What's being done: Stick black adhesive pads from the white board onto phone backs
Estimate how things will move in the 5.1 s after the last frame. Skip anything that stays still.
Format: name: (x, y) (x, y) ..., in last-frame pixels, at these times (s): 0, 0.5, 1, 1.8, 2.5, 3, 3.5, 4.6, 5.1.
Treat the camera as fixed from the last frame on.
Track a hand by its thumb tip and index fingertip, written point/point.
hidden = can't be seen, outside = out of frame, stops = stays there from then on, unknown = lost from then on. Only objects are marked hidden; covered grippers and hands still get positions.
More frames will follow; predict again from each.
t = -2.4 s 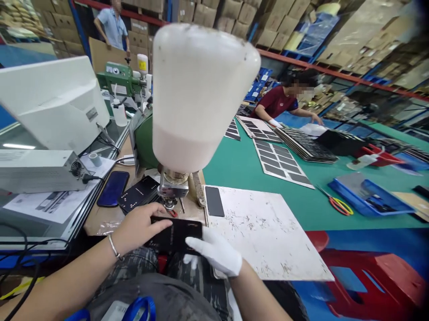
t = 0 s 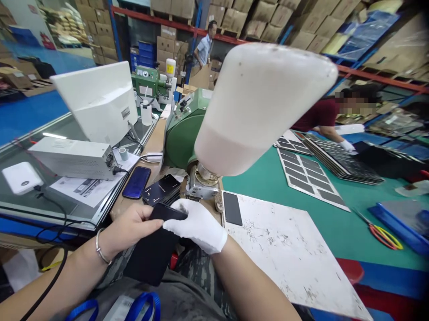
black rectangular panel: (155, 245) (227, 221) (140, 203) (218, 237) (208, 228) (258, 215) stops
black rectangular panel: hidden hidden hidden hidden hidden hidden hidden (182, 235) (205, 237)
left hand: (165, 221)/(165, 226) (209, 214)/(203, 226) (123, 196)/(119, 208) (195, 202)/(206, 209) (149, 194)/(163, 196) (170, 201)/(171, 198) (169, 192)/(162, 187) (142, 219)/(156, 221) (187, 239)/(188, 239)
right hand: (164, 224)/(170, 219) (246, 223)/(238, 214) (172, 205)/(166, 197) (217, 223)/(212, 214) (206, 230)/(200, 222) (251, 203)/(264, 195) (227, 215)/(225, 210) (192, 237)/(189, 232) (241, 246)/(241, 231)

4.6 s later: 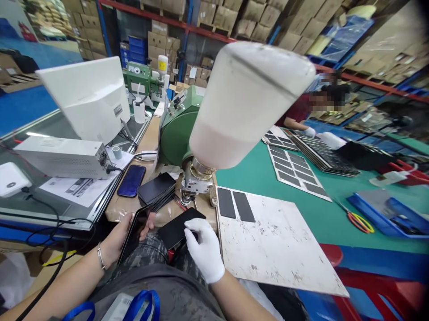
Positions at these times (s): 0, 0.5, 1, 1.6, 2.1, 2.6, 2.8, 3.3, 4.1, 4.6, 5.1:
black rectangular panel: (180, 228) (203, 229) (224, 211) (150, 209) (203, 235) (153, 229) (157, 239) (226, 214) (160, 212) (200, 208) (143, 203)
left hand: (139, 215)/(154, 217) (184, 231)/(185, 232) (204, 204)/(197, 211) (136, 217)/(130, 228) (207, 213)/(208, 215) (152, 202)/(155, 197) (162, 225)/(162, 231) (206, 204)/(202, 213) (136, 210)/(144, 210) (178, 201)/(181, 206) (118, 200)/(126, 203)
right hand: (189, 230)/(186, 225) (235, 235)/(235, 221) (241, 206)/(240, 216) (174, 202)/(172, 213) unknown

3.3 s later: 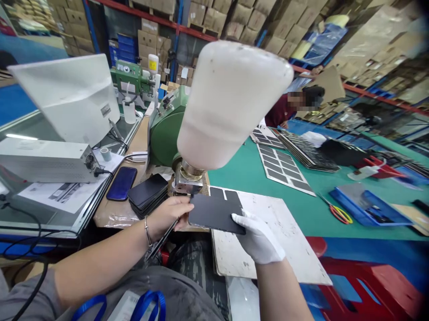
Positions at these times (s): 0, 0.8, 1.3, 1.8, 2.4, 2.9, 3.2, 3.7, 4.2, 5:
black rectangular panel: (216, 214) (148, 216) (189, 210) (129, 208) (199, 241) (153, 228) (168, 239) (260, 210) (255, 209) (255, 209)
left hand: (196, 205)/(192, 214) (123, 215)/(132, 215) (167, 203)/(171, 208) (103, 205)/(112, 208) (178, 200)/(189, 212) (124, 194)/(151, 194) (133, 205)/(150, 217) (166, 245)/(174, 257) (162, 289)/(175, 241) (159, 234)/(165, 206)
right hand: (232, 213)/(224, 206) (169, 213)/(166, 207) (211, 213)/(204, 206) (165, 200)/(154, 205) (199, 221)/(194, 211) (158, 207)/(154, 198) (168, 228)/(161, 217) (255, 201)/(257, 193) (216, 211)/(208, 216) (203, 224)/(192, 229)

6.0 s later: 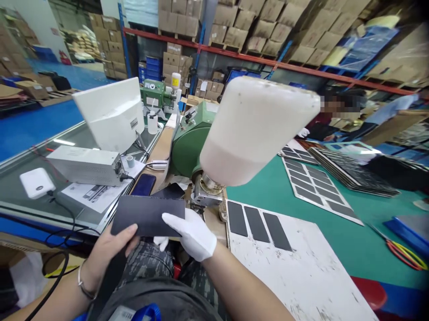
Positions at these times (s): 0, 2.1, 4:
black rectangular panel: (148, 217) (172, 213) (303, 235)
black rectangular panel: (109, 281) (104, 246) (166, 260)
left hand: (138, 222)/(128, 243) (153, 203)/(148, 217) (186, 230)/(188, 245)
right hand: (165, 214)/(155, 223) (191, 215)/(184, 208) (296, 225)/(298, 217)

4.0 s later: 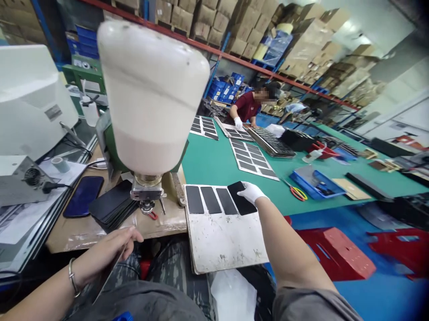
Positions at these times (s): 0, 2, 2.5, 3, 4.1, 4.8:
black rectangular panel: (242, 198) (233, 202) stops
black rectangular panel: (112, 267) outside (126, 246) outside (4, 232) (118, 255)
right hand: (237, 191)/(238, 185) (98, 220)/(91, 235) (179, 211)/(167, 212) (101, 219)/(96, 215) (115, 213)/(110, 207) (141, 240)/(143, 232)

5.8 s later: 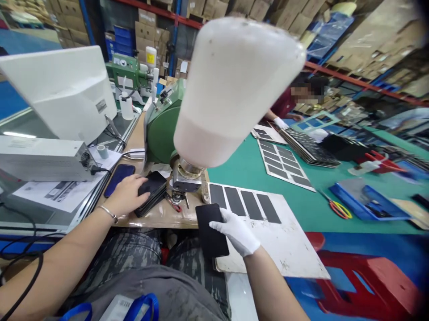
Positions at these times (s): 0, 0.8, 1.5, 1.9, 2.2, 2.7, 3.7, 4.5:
black rectangular panel: (212, 231) (221, 238) stops
black rectangular panel: hidden hidden (182, 233) (210, 217) (186, 208) (138, 211) (140, 235) (205, 210)
black rectangular panel: hidden hidden (154, 233) (145, 235) (119, 261) (106, 279) (93, 271) (158, 243)
left hand: (150, 193)/(149, 181) (146, 205)/(142, 193) (153, 252)/(157, 214) (175, 209)/(184, 220) (162, 210)/(167, 213) (128, 221)/(127, 237) (139, 205)/(144, 202) (182, 197)/(177, 210)
right hand: (209, 224)/(207, 210) (195, 221)/(191, 219) (183, 228)/(171, 222) (225, 214)/(218, 219) (200, 203)/(191, 209) (157, 209)/(149, 203) unknown

